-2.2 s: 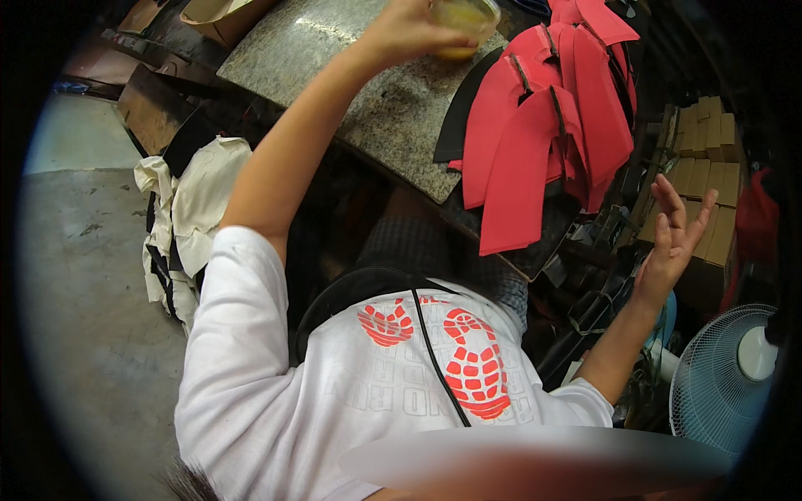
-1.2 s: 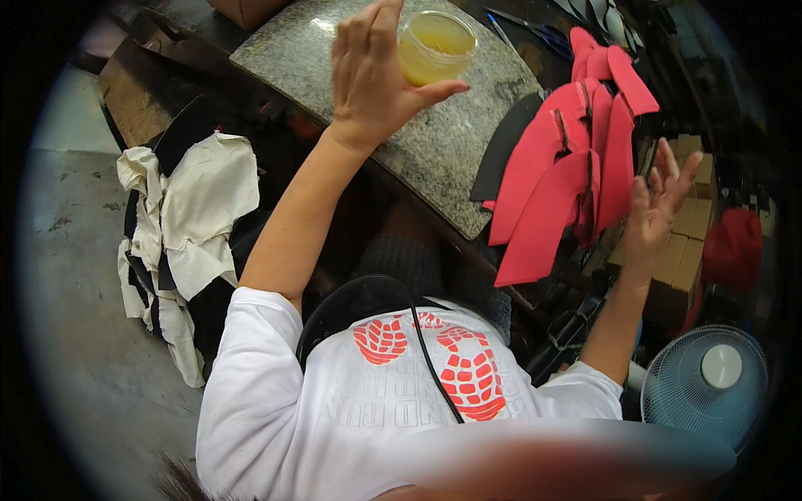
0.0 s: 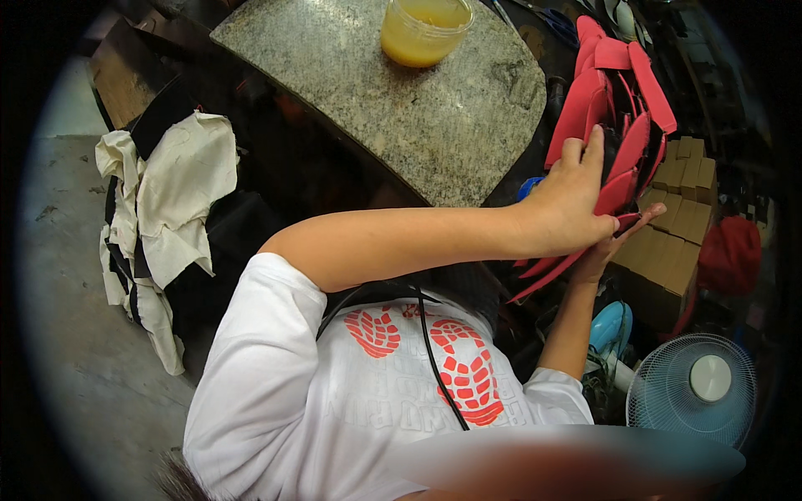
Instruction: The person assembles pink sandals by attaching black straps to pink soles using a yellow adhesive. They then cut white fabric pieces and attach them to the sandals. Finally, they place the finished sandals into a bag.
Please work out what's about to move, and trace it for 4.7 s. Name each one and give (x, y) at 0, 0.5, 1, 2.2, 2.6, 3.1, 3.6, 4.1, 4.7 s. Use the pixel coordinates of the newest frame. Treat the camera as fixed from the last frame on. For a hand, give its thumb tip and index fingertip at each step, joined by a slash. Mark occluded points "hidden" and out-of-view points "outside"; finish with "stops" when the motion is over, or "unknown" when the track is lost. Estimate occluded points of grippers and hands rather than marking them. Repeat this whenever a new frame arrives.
stack of pink and black sandal pieces: (604, 150) (583, 145) (558, 145) (539, 124) (553, 138) (546, 142) (559, 154) (594, 156) (575, 113)
left hand: (609, 227)/(584, 129) (599, 191)/(579, 99) (524, 123)/(506, 83) (525, 142)/(494, 77) (531, 169)/(514, 88) (525, 139)/(505, 75) (569, 139)/(535, 58) (628, 161)/(602, 53) (611, 112)/(530, 14)
right hand: (603, 226)/(661, 208) (543, 191)/(643, 167) (640, 150)/(663, 136) (613, 52)/(623, 55) (650, 95)/(659, 99) (635, 65)/(667, 74) (505, 189)/(616, 137) (558, 215)/(647, 158) (579, 153)/(647, 130)

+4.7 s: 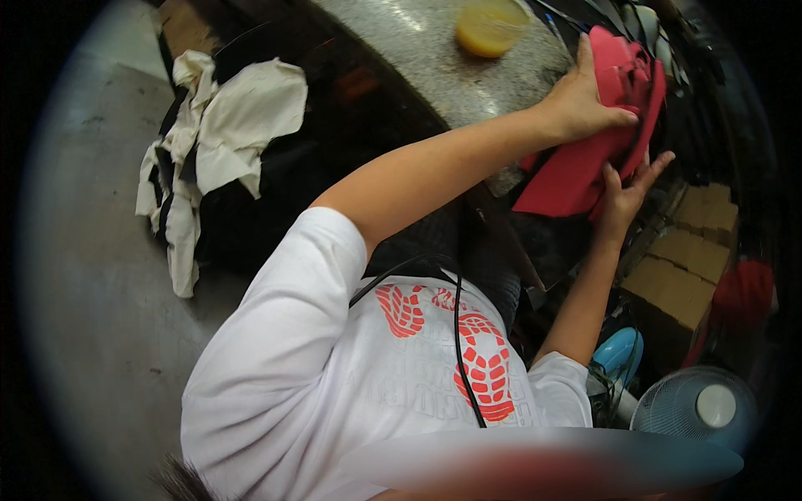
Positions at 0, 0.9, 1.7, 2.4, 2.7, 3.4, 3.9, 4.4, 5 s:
clear jar of yellow adhesive: (490, 28) (490, 28) (490, 28) (490, 28) (490, 28) (490, 28) (490, 28) (502, 32) (504, 70)
stack of pink and black sandal pieces: (604, 125) (611, 150) (597, 118) stops
blue jar lid with crusted top: hidden (566, 198) (566, 198) (566, 198) (566, 198) (566, 198) (526, 23) (515, 4) (520, 44)
left hand: (633, 125)/(573, 40) (550, 170)/(600, 127) (558, 138)/(567, 92) (477, 140)/(472, 92) (525, 240)/(549, 232) (549, 234)/(575, 191) (534, 64)/(537, 7) (517, 41)/outside (515, 94)/(516, 14)
right hand: (605, 161)/(666, 150) (556, 216)/(608, 193) (545, 202)/(608, 175) (564, 199)/(602, 165) (593, 190)/(658, 177) (575, 217)/(631, 205) (609, 209)/(667, 185) (505, 25)/outside (516, 77)/(547, 43)

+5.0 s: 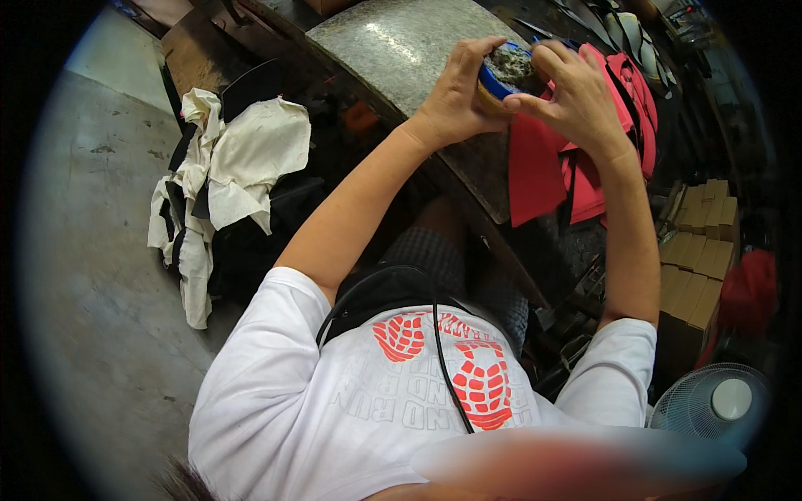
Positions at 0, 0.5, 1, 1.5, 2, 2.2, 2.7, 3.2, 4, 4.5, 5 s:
clear jar of yellow adhesive: (499, 98) (498, 97) (490, 98) (483, 82) (491, 91) (494, 92) (498, 92) (493, 88) (480, 79) (486, 84) (500, 92)
blue jar lid with crusted top: (511, 70) (511, 73) (490, 81) (477, 51) (493, 74) (499, 75) (509, 66) (499, 70) (487, 54) (494, 68) (514, 66)
white fabric piece: hidden hidden hidden (591, 408) (591, 408) (591, 408) (603, 420) (681, 320) (590, 175) stops
white fabric piece: hidden hidden hidden hidden hidden hidden (606, 425) (682, 327) (586, 196) stops
small orange bottle with white label: hidden hidden hidden hidden hidden (572, 393) (572, 393) (572, 393) (572, 393) (569, 405) (566, 413)
left hand: (510, 120)/(505, 40) (507, 122)/(496, 37) (507, 117)/(489, 30) (486, 91)/(466, 42) (501, 109)/(483, 53) (510, 110)/(488, 50) (508, 115)/(481, 42) (509, 110)/(490, 49) (492, 99)/(471, 44) (504, 107)/(476, 46) (519, 196)/(535, 133)
right hand: (511, 102)/(538, 66) (519, 122)/(514, 82) (496, 142)/(522, 97) (566, 294)/(594, 272) (542, 410)/(583, 383) (569, 411)/(601, 396) (625, 435)/(655, 423) (715, 352)/(743, 380) (566, 338)/(601, 330) (558, 412)/(595, 388) (568, 418)/(597, 385)

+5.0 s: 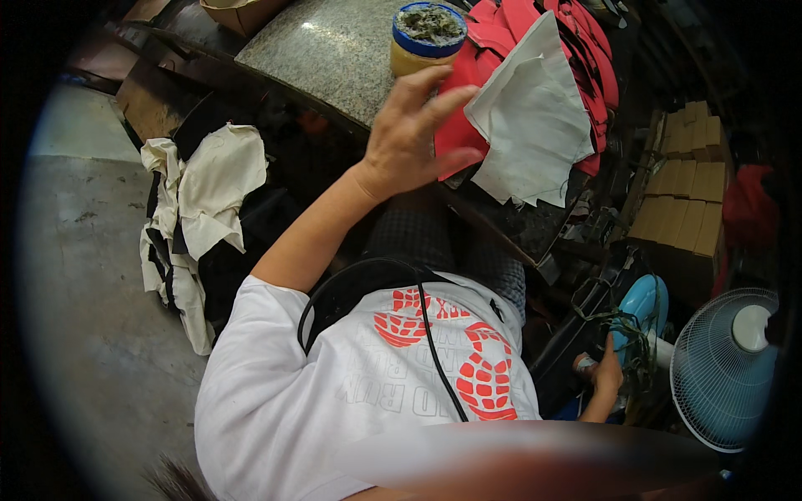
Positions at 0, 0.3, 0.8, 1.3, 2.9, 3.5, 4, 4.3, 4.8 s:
clear jar of yellow adhesive: (422, 55) (422, 55) (422, 55) (422, 55) (422, 55) (422, 55) (422, 55) (422, 55) (453, 81)
blue jar lid with crusted top: (429, 26) (429, 26) (429, 26) (429, 26) (429, 26) (429, 26) (429, 26) (429, 26) (457, 54)
white fabric piece: (526, 103) (526, 103) (526, 103) (526, 103) (323, 92) (333, 57) (346, 64) (323, 68) (323, 68)
white fabric piece: (535, 132) (535, 132) (550, 131) (611, 169) (545, 140) stops
left hand: (472, 156)/(468, 88) (489, 167)/(501, 104) (489, 153)/(482, 86) (495, 172)/(492, 94) (260, 90)/(260, 73) (275, 43)/(259, 25) (318, 38)/(274, 12) (433, 65)/outside (482, 92)/(459, 13)
right hand: (590, 371)/(614, 333) (583, 269)/(611, 229) (538, 162)/(555, 125) (632, 193)/(669, 160) (478, 141)/(530, 78) (431, 95)/(485, 13) (489, 89)/(530, 24) (491, 83)/(539, 13) (452, 105)/(507, 14)

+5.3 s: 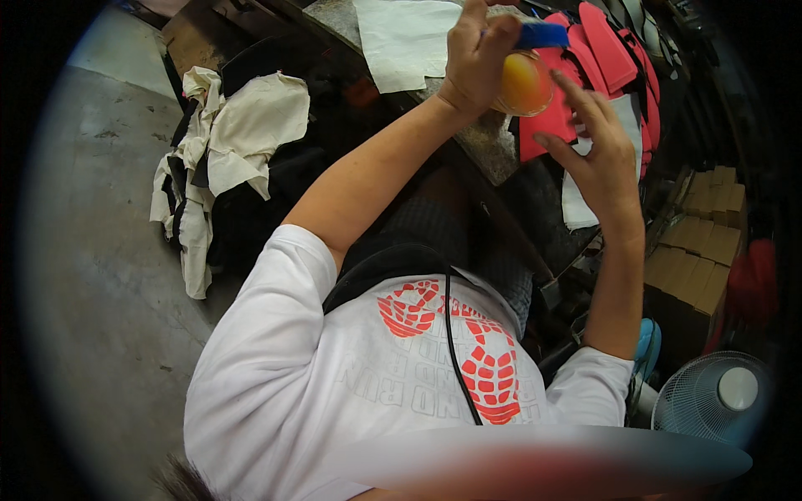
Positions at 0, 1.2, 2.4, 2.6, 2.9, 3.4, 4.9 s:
clear jar of yellow adhesive: (521, 83) (533, 69) outside stops
white fabric piece: (403, 40) (403, 40) (437, 74) (430, 80) (425, 89) (430, 75) (430, 75)
left hand: (513, 20)/(513, 4) (535, 92)/(551, 22) (429, 58)/(444, 23) (422, 73)/(437, 34) (421, 69)/(444, 37) (427, 49)/(450, 21) (432, 35)/(447, 11)
right hand: (531, 139)/(556, 65) (709, 148)/(720, 116) (498, 47)/(515, 0) (483, 39)/(495, 0) (479, 47)/(491, 8) (454, 64)/(467, 33) (458, 61)/(475, 33)

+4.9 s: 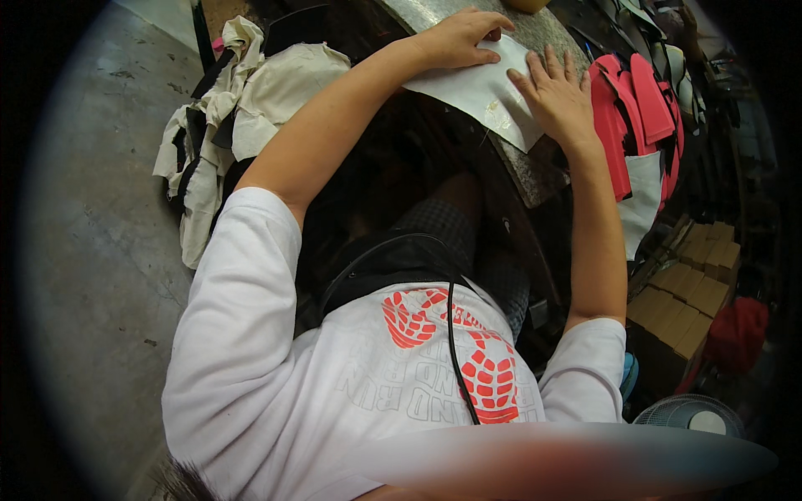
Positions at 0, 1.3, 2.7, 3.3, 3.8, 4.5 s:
left hand: (490, 44)/(511, 25) (491, 44)/(505, 25) outside outside outside (481, 32)/(483, 28)
right hand: (510, 76)/(528, 52) (516, 127)/(504, 107) (573, 46)/(576, 12) (558, 6)/(564, 8) unknown

